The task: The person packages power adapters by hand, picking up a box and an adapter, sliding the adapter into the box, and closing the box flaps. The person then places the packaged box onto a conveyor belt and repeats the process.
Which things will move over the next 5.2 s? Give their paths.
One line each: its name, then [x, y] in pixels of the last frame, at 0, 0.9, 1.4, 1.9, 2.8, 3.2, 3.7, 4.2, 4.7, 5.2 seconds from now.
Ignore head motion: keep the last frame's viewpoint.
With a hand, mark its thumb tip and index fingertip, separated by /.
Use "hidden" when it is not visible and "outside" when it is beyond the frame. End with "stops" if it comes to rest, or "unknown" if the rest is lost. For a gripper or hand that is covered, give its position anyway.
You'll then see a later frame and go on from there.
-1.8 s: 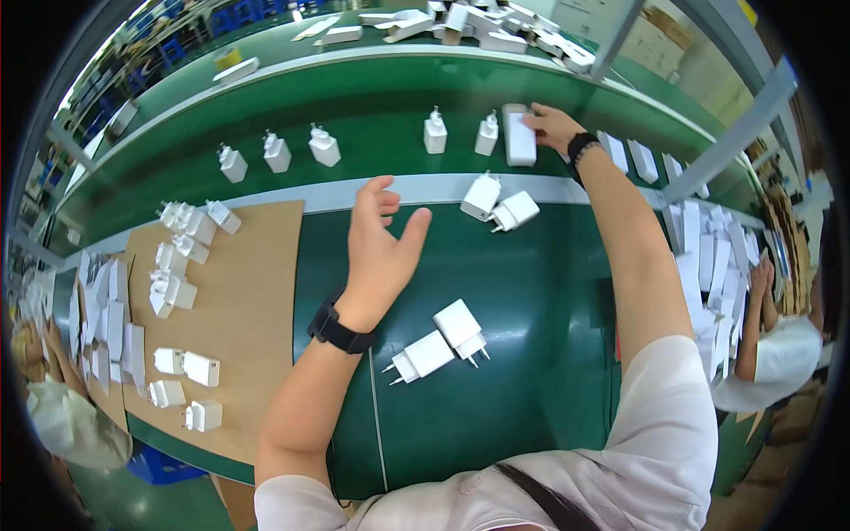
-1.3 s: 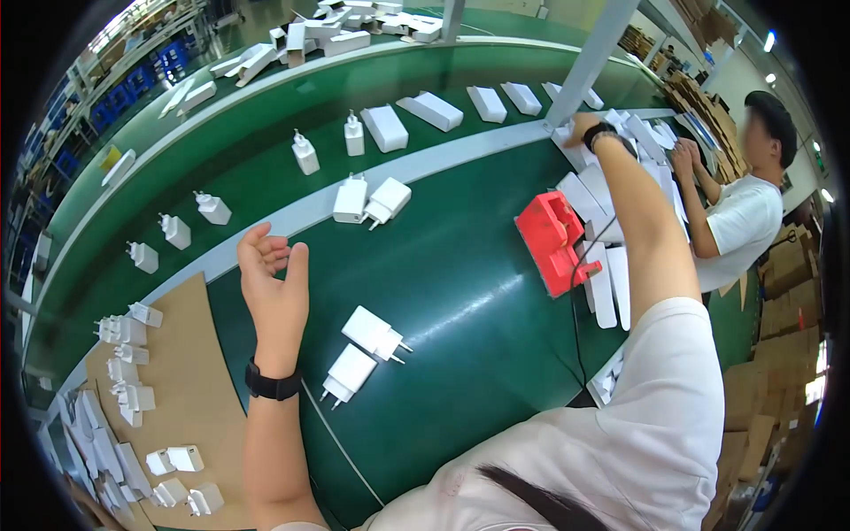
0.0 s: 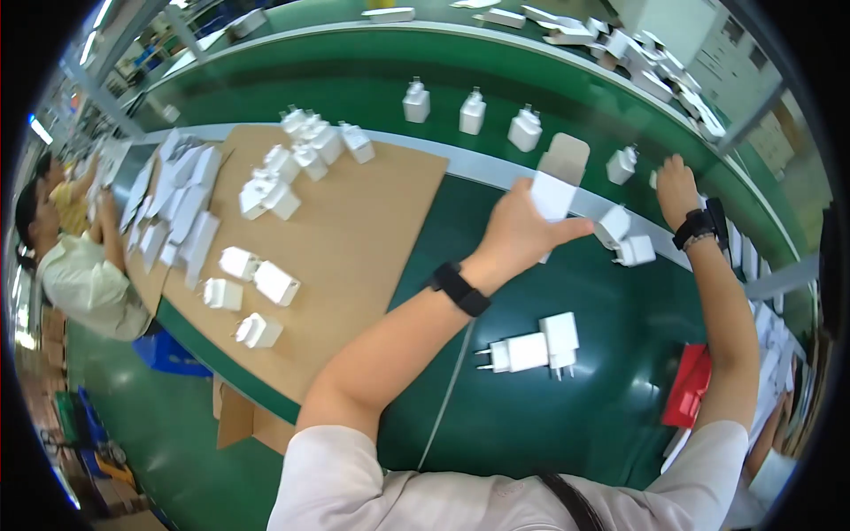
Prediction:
white cardboard box: [555, 190] [572, 207] [572, 200] [609, 209] [720, 224] stops
white cardboard box: hidden hidden hidden hidden hidden hidden [697, 237] [607, 279] [534, 189] [573, 193]
white cardboard box: hidden hidden hidden hidden hidden hidden [660, 264] [612, 340] [612, 354] [612, 354]
white power adapter: [655, 179] [608, 176] [579, 176] hidden hidden hidden hidden hidden hidden hidden
left hand: [587, 223]/[549, 189] [587, 246]/[551, 190] [586, 236]/[545, 182] [596, 253]/[561, 184] [581, 214]/[560, 172] [559, 213]/[541, 171] [602, 211]/[595, 227] [587, 241]/[590, 250] [544, 196]/[533, 181] [565, 220]/[555, 163]
right hand: [662, 181]/[662, 175] [621, 184]/[634, 170] [628, 188]/[639, 152] [588, 254]/[601, 175] [741, 298]/[753, 278] [724, 312]/[743, 297] [664, 278]/[667, 244] [639, 332]/[619, 250] [656, 199]/[655, 192] [665, 170]/[661, 131]

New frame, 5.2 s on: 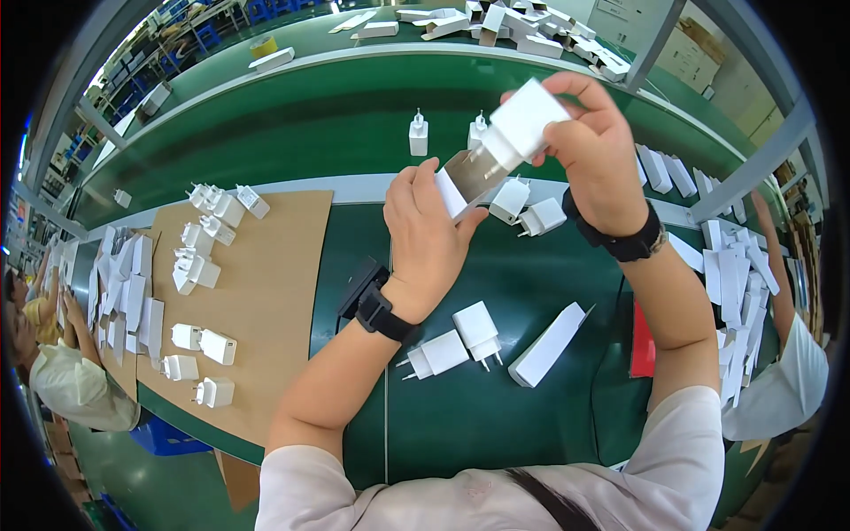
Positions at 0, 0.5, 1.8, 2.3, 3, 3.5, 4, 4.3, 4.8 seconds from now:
white cardboard box: [458, 186] [438, 185] [415, 172] [356, 80] [419, 114] stops
white cardboard box: [547, 345] [547, 345] [547, 345] [547, 345] [499, 162] [485, 172] [486, 183] stops
white power adapter: [523, 123] [468, 153] [428, 148] hidden hidden hidden hidden hidden hidden
white power adapter: [460, 129] [460, 129] [460, 129] [460, 129] [540, 123] [597, 125] [502, 143] [511, 141] [519, 130]
left hand: [470, 211]/[434, 159] [460, 196]/[416, 152] [437, 183]/[389, 130] [373, 93]/[331, 72] [518, 179]/[516, 170] [499, 214]/[476, 180] [511, 212]/[475, 173] stops
right hand: [551, 129]/[537, 84] [507, 166]/[510, 158] [440, 144]/[462, 134] [569, 287]/[537, 249] [546, 136]/[524, 89] [601, 131]/[607, 113] [539, 147]/[560, 148] [516, 166]/[514, 109] [512, 158]/[545, 113]

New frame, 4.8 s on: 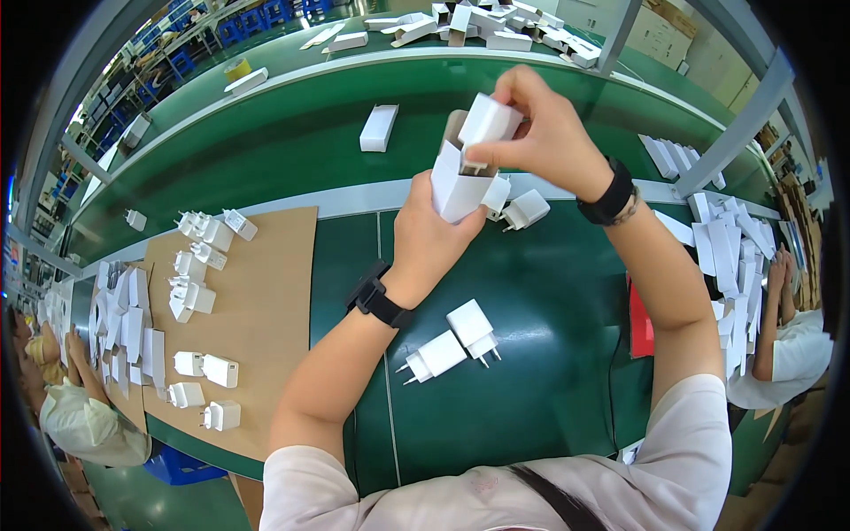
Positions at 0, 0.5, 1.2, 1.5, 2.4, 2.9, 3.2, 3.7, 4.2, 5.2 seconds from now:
white cardboard box: [460, 179] [444, 130] [503, 136] stops
white cardboard box: [675, 228] [675, 228] [675, 228] [655, 215] [457, 155] [458, 167] [477, 164] [599, 146] stops
white cardboard box: hidden hidden hidden hidden hidden hidden [669, 233] [669, 233] [641, 184] [477, 147]
white power adapter: [613, 146] [613, 146] [613, 146] [613, 146] [613, 146] [613, 146] [613, 146] [613, 146] [613, 146] [611, 93]
white power adapter: [498, 128] [498, 128] [498, 128] [498, 128] [531, 94] [461, 146] hidden hidden hidden hidden
left hand: [481, 208]/[442, 173] [459, 186]/[392, 152] [449, 183]/[422, 157] [503, 192]/[483, 172] [470, 189]/[430, 150] [479, 190]/[434, 147] [501, 197]/[446, 138] [473, 183]/[441, 145] [516, 205]/[496, 174] [492, 195]/[455, 170]
right hand: [477, 155]/[505, 106] [454, 110]/[455, 87] [668, 222]/[657, 187] [641, 225]/[639, 199] [529, 104]/[533, 88] [479, 129]/[491, 93] [486, 169]/[485, 98] [613, 120]/[618, 113] [640, 202]/[631, 179] [605, 97]/[612, 86]

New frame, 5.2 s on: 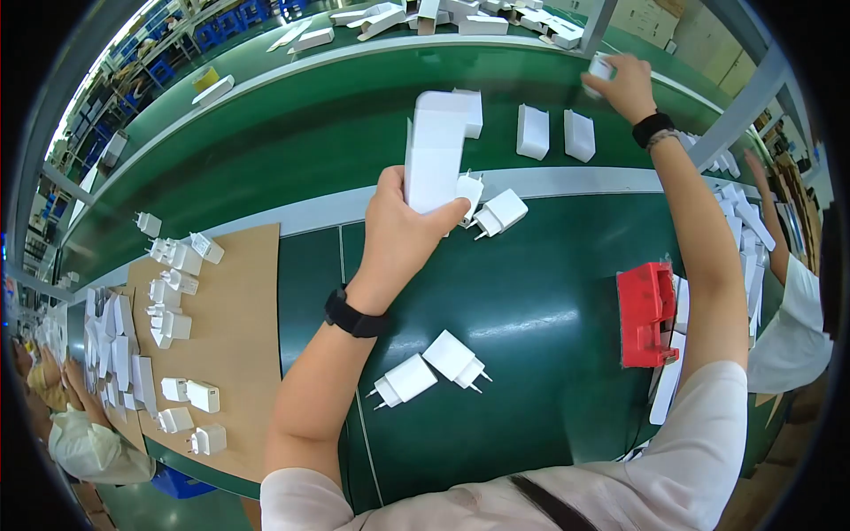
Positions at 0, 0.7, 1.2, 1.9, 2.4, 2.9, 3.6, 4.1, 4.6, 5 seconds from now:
white cardboard box: [434, 153] [421, 185] [437, 188] [411, 166] [443, 127] [471, 133] stops
white cardboard box: hidden hidden hidden hidden hidden hidden hidden [585, 483] [340, 214] [344, 220]
white power adapter: [599, 74] [516, 94] [470, 148] hidden hidden hidden hidden hidden hidden hidden
left hand: [460, 204]/[418, 176] [430, 216]/[419, 170] [428, 215]/[418, 168] [460, 196]/[400, 153] [394, 165]/[348, 148] [416, 182]/[398, 156] [497, 222]/[503, 186] [275, 206]/[454, 132] [376, 239]/[378, 212] [371, 242]/[372, 214]
right hand: [593, 79]/[601, 66] [540, 114]/[516, 56] [487, 175]/[469, 105] [455, 140]/[431, 76] [428, 99]/[456, 96] [693, 276]/[682, 233] [744, 290]/[757, 247] unknown

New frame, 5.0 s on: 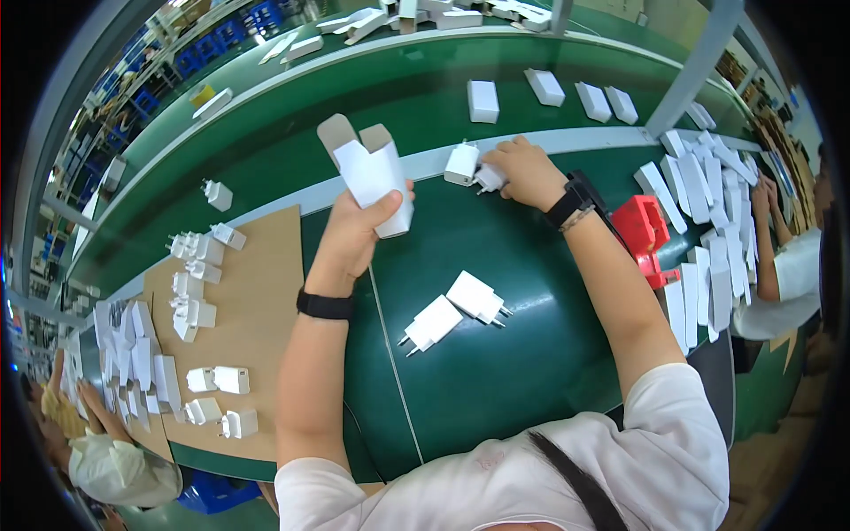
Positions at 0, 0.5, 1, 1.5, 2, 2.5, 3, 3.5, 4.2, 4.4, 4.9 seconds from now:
white cardboard box: [373, 179] [386, 206] [420, 206] [418, 211] [430, 214] [402, 129] [449, 124] stops
white cardboard box: hidden hidden hidden hidden hidden hidden hidden [651, 179] [230, 213] [279, 179] [355, 184]
white power adapter: [491, 175] [493, 115] [480, 183] [463, 192] [444, 195] hidden hidden hidden hidden hidden hidden
white power adapter: [462, 163] [462, 163] [462, 163] [462, 163] [462, 163] [462, 163] [462, 163] [462, 163] [462, 163] [460, 171] [407, 126]
left hand: [401, 189]/[397, 174] [418, 210]/[394, 181] [438, 237]/[411, 197] [433, 241]/[406, 194] [445, 237]/[414, 193] [398, 191]/[336, 173] [399, 208]/[372, 188] [402, 200]/[375, 180] [273, 155]/[282, 144] [356, 169]/[330, 148] [407, 200]/[375, 157]
right hand: [509, 191]/[493, 164] [519, 98]/[488, 101] [475, 141]/[483, 168] [461, 149]/[473, 179] [436, 162]/[446, 166] [404, 116]/[410, 92] [523, 56]/[520, 39] [649, 189]/[641, 151] [438, 154]/[454, 127] [459, 188]/[449, 159] [413, 109]/[407, 97]

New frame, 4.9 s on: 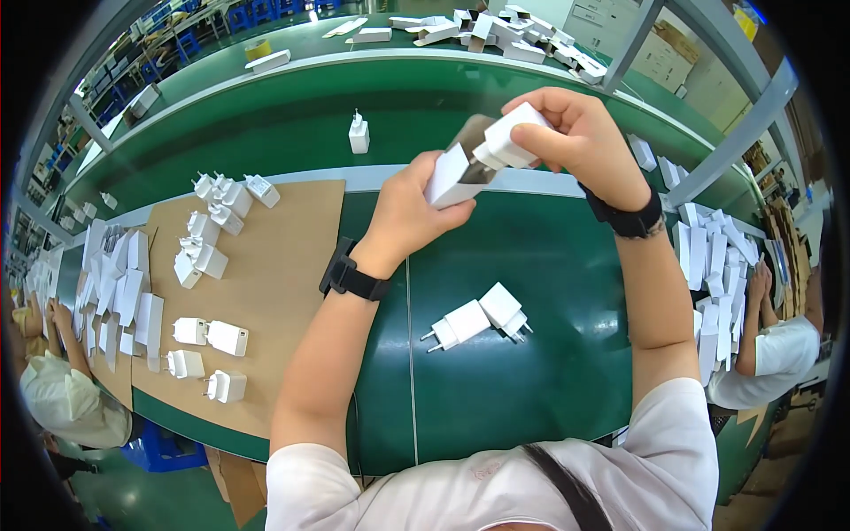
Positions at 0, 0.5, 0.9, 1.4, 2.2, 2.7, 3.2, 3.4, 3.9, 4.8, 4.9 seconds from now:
white cardboard box: [454, 173] [460, 162] [462, 136] [486, 134] stops
white cardboard box: hidden hidden hidden hidden [540, 287] [262, 115] [404, 140] [433, 165] [406, 155] [522, 181] [522, 181]
white power adapter: [513, 138] [462, 165] hidden hidden hidden hidden hidden hidden hidden hidden hidden
white power adapter: [359, 134] [359, 134] [359, 134] [359, 134] [359, 134] [413, 126] [483, 114] [470, 130] hidden hidden hidden
left hand: [471, 204]/[450, 157] [482, 202]/[455, 161] [459, 190]/[421, 154] [463, 210]/[448, 193] [508, 270]/[531, 216] [315, 119]/[268, 114] [428, 174]/[388, 143] [446, 189]/[412, 153] [435, 175]/[381, 138] [407, 171]/[403, 149] [431, 188]/[429, 166]
right hand: [523, 126]/[512, 113] [506, 132]/[496, 93] [466, 116]/[475, 88] [698, 197]/[696, 172] [559, 288]/[544, 246] [411, 134]/[428, 112] [492, 145]/[471, 100] [485, 160]/[451, 117] [418, 143]/[416, 96] [658, 359]/[685, 331] [646, 362]/[677, 339]

